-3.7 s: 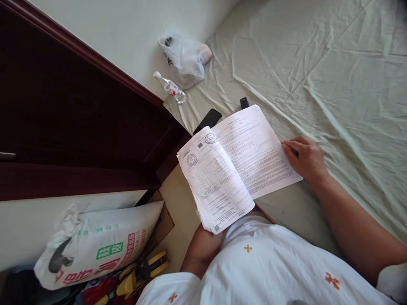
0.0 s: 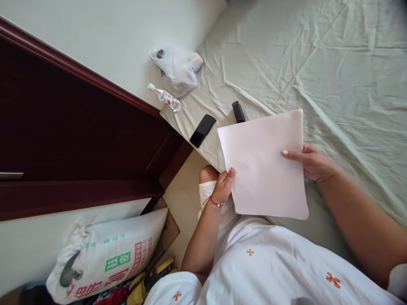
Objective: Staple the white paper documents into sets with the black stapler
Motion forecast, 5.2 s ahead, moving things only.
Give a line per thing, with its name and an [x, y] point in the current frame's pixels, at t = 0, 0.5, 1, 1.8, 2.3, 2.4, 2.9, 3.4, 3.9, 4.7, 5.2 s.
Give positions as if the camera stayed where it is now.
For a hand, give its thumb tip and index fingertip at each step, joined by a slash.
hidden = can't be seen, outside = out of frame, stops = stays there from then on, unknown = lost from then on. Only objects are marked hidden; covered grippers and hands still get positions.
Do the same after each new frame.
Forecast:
stack of white paper documents: [265, 166] [268, 177] [269, 180] [275, 173] [288, 172] [287, 172] [290, 177] [296, 161] [292, 156] stops
left hand: [232, 168]/[237, 177] [232, 156]/[232, 157] [232, 157]/[231, 146] [232, 138]/[233, 142] [242, 133]/[246, 135] [244, 132]/[245, 130] [244, 136]/[245, 133] [243, 129]/[233, 126] [242, 127]/[233, 125] [231, 131]/[244, 116] [235, 127]/[246, 116]
right hand: [281, 152]/[277, 153] [276, 160]/[275, 161] [279, 139]/[280, 126] [267, 125]/[268, 133] [251, 128]/[254, 135] [252, 128]/[253, 136] [256, 131]/[257, 135] [253, 121]/[256, 125] [253, 117]/[256, 122] stops

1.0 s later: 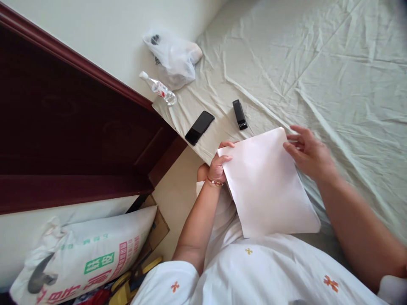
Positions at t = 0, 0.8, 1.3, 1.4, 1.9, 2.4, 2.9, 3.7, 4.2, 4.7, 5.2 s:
stack of white paper documents: [268, 184] [275, 177] [287, 176] [285, 176] [287, 181] [293, 165] [289, 160] [288, 159] [286, 159] [280, 176] [241, 164]
left hand: [232, 159]/[230, 147] [231, 139]/[231, 142] [241, 134]/[245, 136] [244, 133]/[245, 131] [242, 137]/[244, 134] [242, 129]/[231, 126] [241, 128]/[232, 125] [230, 131]/[243, 116] [234, 127]/[246, 116] [261, 171]/[255, 164] [228, 177]/[228, 172]
right hand: [281, 143]/[281, 130] [269, 127]/[268, 136] [252, 130]/[253, 137] [252, 130]/[252, 137] [255, 132]/[256, 137] [253, 122]/[255, 126] [253, 118]/[255, 123] [253, 118]/[254, 123] [253, 118]/[253, 122] [254, 131]/[255, 137] [257, 150]/[260, 125]

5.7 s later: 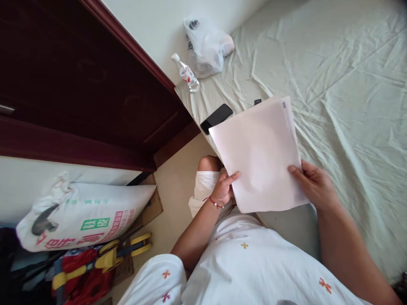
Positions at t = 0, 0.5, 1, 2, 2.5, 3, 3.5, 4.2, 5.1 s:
stack of white paper documents: [261, 157] [267, 150] [269, 152] [266, 155] [270, 154] [272, 172] [274, 182] [277, 187] [280, 175]
left hand: [242, 173]/[243, 169] [246, 167]/[246, 168] [248, 168]/[250, 167] [241, 167]/[241, 161] [244, 175]/[245, 168] [246, 152]/[245, 151] [246, 156]/[247, 137] [246, 141]/[246, 132] [247, 159]/[252, 161]
right hand: [288, 168]/[285, 170] [294, 162]/[291, 169] [300, 161]/[302, 166] [296, 162]/[295, 170] [298, 168]/[296, 158] [285, 180]/[281, 186] [290, 173]/[286, 182] [291, 167]/[286, 177] [297, 165]/[293, 170]

